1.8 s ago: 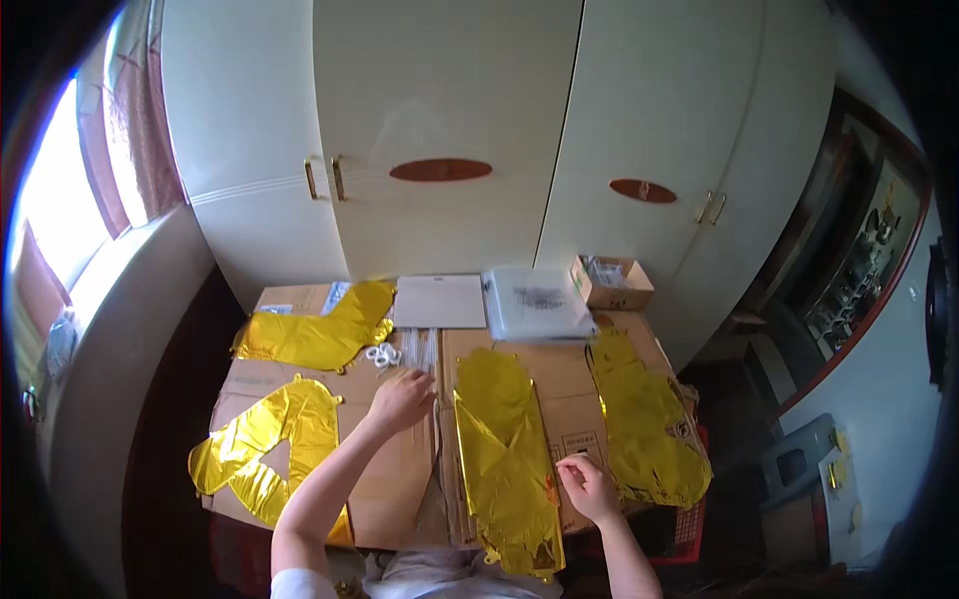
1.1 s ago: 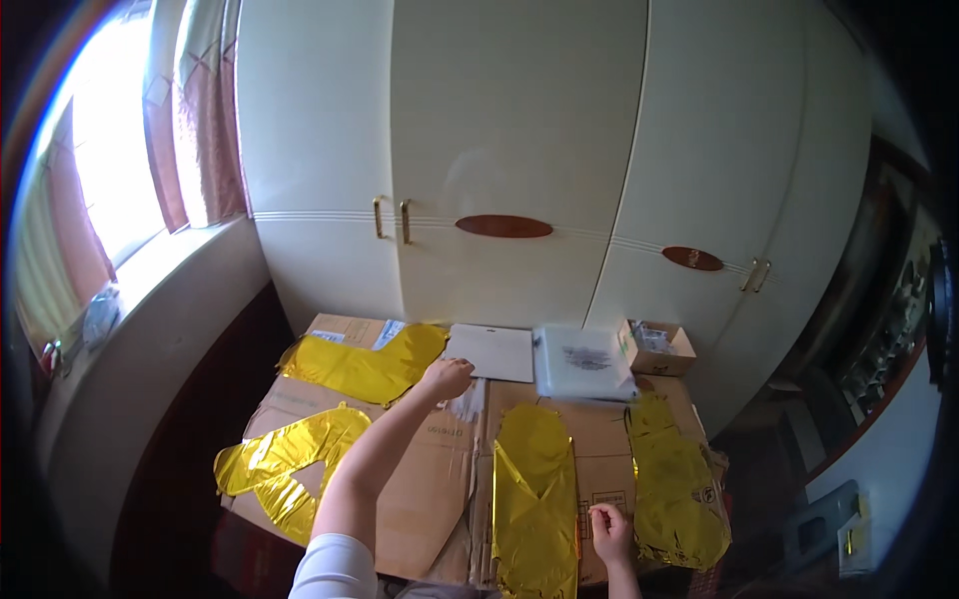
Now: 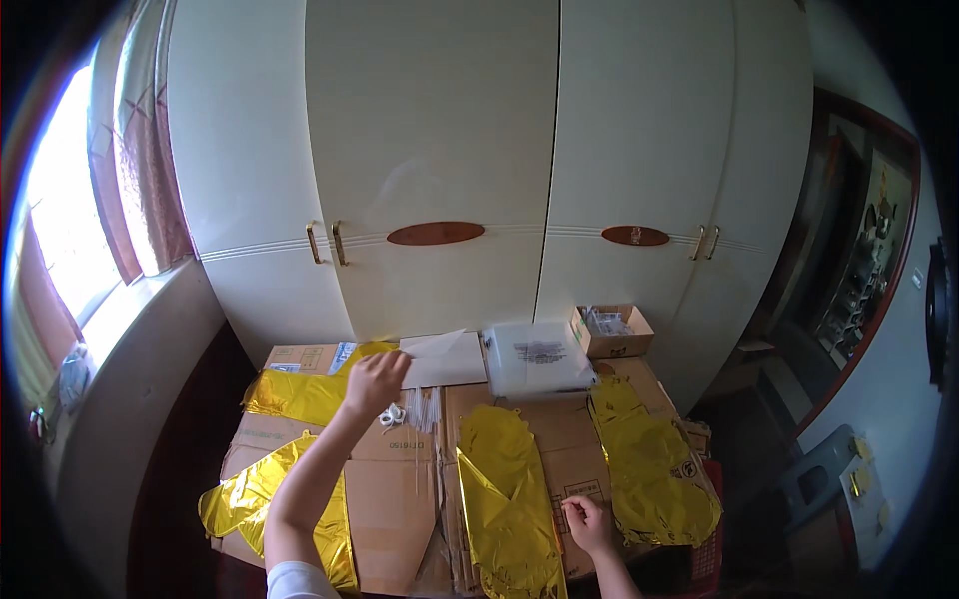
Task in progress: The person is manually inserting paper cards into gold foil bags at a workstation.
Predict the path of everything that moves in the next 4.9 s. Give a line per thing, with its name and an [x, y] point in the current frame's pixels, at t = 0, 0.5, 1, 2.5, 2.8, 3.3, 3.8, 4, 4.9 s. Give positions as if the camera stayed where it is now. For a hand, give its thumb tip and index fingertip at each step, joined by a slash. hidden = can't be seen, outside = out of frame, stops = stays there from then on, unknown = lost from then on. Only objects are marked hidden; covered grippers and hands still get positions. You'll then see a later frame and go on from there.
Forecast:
paper card with FALL print and white back: [441, 358] [470, 469] [504, 481] stops
left hand: [403, 366]/[402, 362] [479, 500]/[489, 495] [493, 504]/[502, 479] [506, 506]/[517, 474] stops
right hand: [567, 504]/[564, 502] [574, 494]/[571, 485] [548, 489]/[555, 466] [518, 485]/[522, 460] stops

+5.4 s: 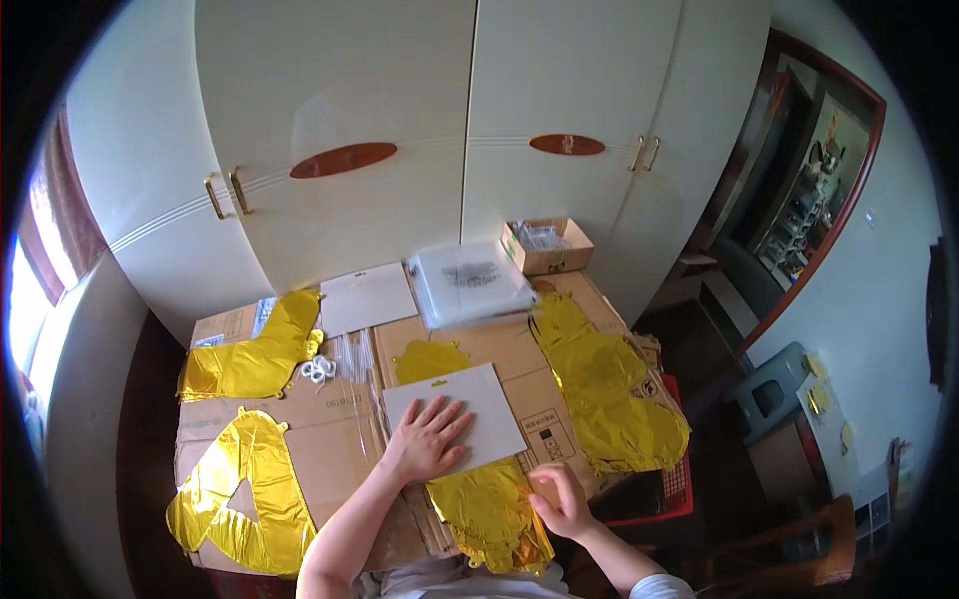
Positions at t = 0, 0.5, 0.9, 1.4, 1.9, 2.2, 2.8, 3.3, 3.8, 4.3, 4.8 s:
right hand: [529, 493]/[535, 472] [543, 536]/[536, 541] [530, 539]/[526, 544] [530, 539]/[523, 544] [528, 540]/[524, 547] [529, 541]/[524, 547] [533, 538]/[527, 545] [567, 505]/[564, 498] [530, 475]/[519, 472] [523, 469]/[512, 465] [459, 414]/[443, 392]

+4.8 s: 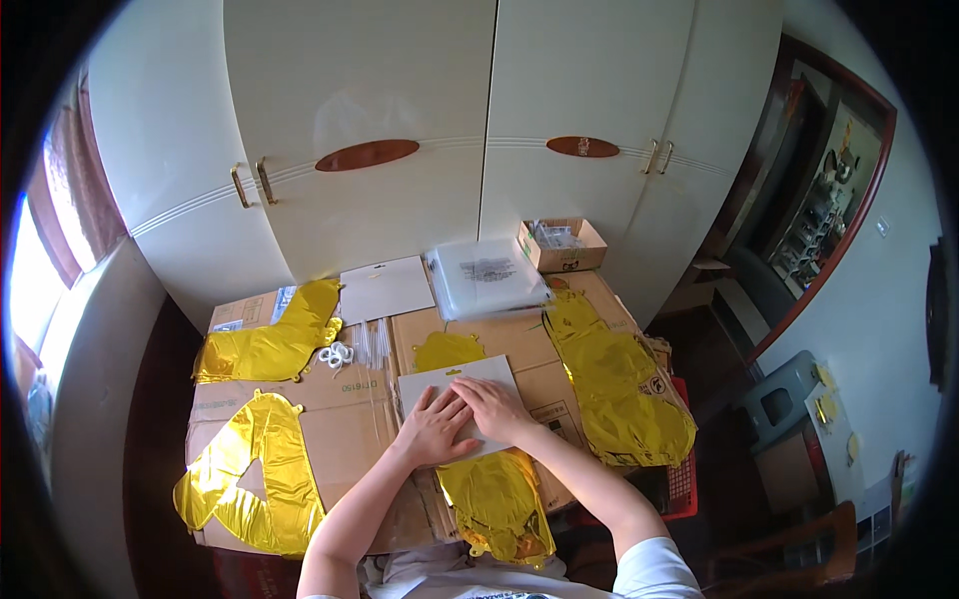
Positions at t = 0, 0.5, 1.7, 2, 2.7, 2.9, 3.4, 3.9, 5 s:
long gold foil balloon bundle: [485, 472] [485, 472] [485, 472] [485, 472] [489, 479] [489, 480] [486, 478] [475, 430] [466, 415]
left hand: [476, 442]/[472, 401] [473, 445]/[469, 403] [480, 446]/[487, 414] [484, 445]/[503, 425] [479, 445]/[504, 434] [480, 446]/[504, 434] [479, 446]/[503, 434] [468, 448]/[486, 435] [467, 449]/[478, 427]
right hand: [471, 403]/[457, 381] [475, 412]/[459, 391] [497, 423]/[482, 401] [574, 498]/[570, 491] [521, 546]/[510, 528] [528, 553]/[513, 535] [511, 521]/[496, 501] [493, 472]/[478, 448] [498, 429]/[505, 394]

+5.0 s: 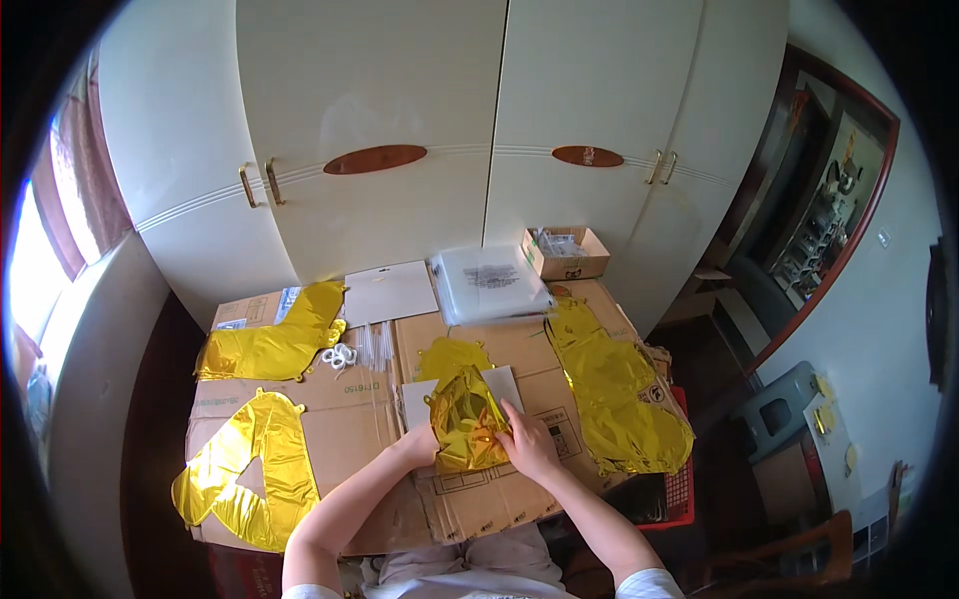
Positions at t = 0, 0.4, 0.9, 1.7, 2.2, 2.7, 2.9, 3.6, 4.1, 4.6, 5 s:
left hand: [468, 452]/[479, 431] [429, 457]/[436, 443] [446, 456]/[434, 450] [505, 498]/[495, 455] [507, 506]/[497, 454] unknown
right hand: [499, 434]/[507, 399] [497, 433]/[505, 399] [499, 430]/[500, 400] [497, 432]/[494, 404] [498, 427]/[502, 397] [505, 478]/[503, 451] [505, 475]/[505, 449] [480, 398]/[475, 376] stops

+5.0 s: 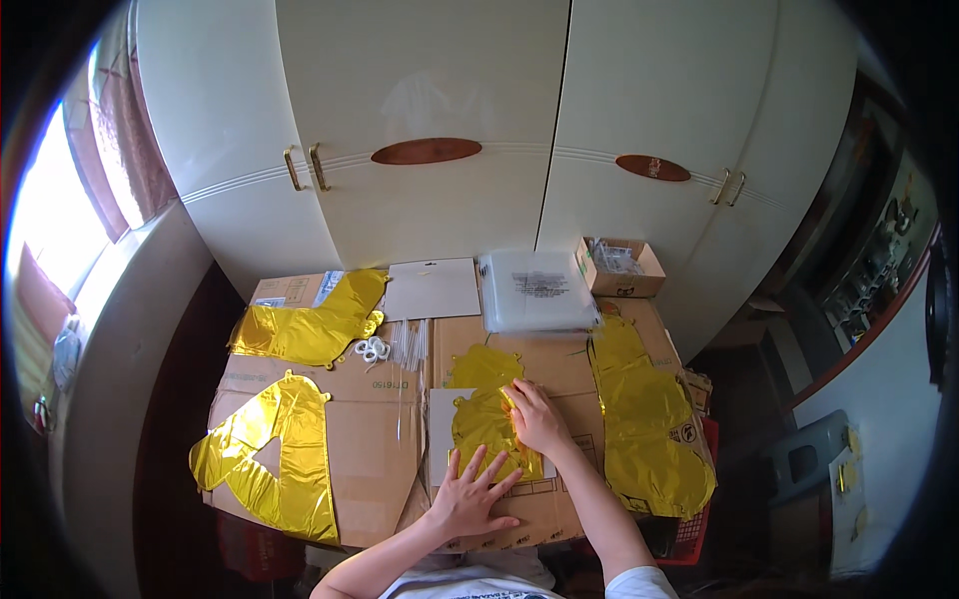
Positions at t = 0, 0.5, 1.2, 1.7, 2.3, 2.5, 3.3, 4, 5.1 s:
paper card with FALL print and white back: [490, 434] [490, 434] [490, 434] [490, 434] [490, 434] [490, 434] [491, 430] [582, 347] [607, 373]
right hand: [515, 409]/[508, 387] [521, 465]/[514, 452] [526, 474]/[519, 453] [524, 474]/[519, 453] [520, 476]/[519, 452] [523, 475]/[519, 453] [539, 417]/[546, 397] [632, 350]/[629, 350] [655, 384]/[659, 375]

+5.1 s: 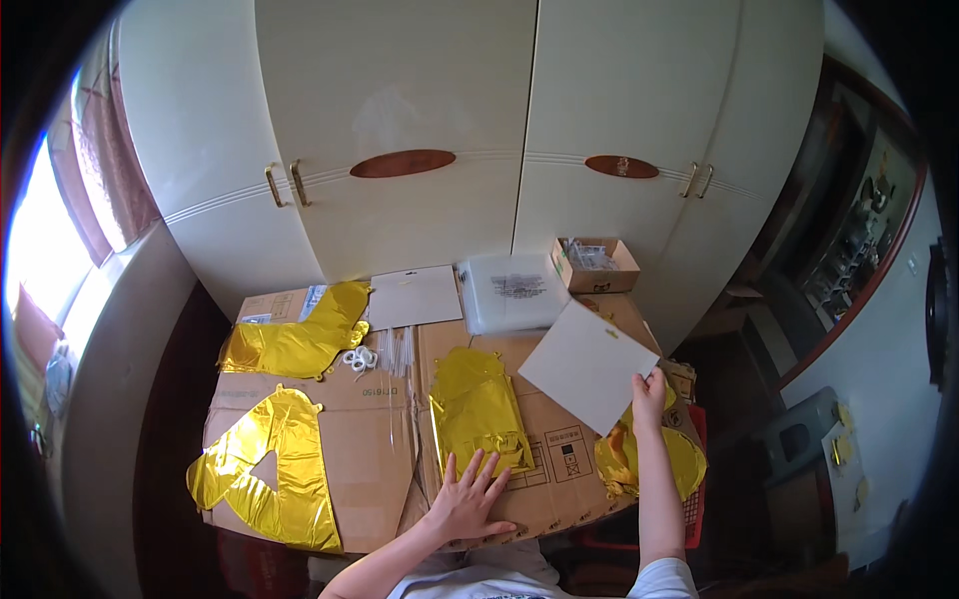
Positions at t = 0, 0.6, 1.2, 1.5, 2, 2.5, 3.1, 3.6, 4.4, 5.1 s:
paper card with FALL print and white back: [589, 367] [494, 477] [483, 493] [482, 487] [568, 384] [561, 394] [562, 393] [562, 388] [560, 383] [558, 380]
right hand: [636, 374]/[640, 365] [553, 485]/[564, 472] [542, 499]/[529, 490] [539, 496]/[524, 488] [609, 410]/[597, 400] [544, 446]/[531, 444] [546, 448]/[527, 444] [544, 443]/[524, 440] [540, 436]/[521, 434] [537, 430]/[518, 423]

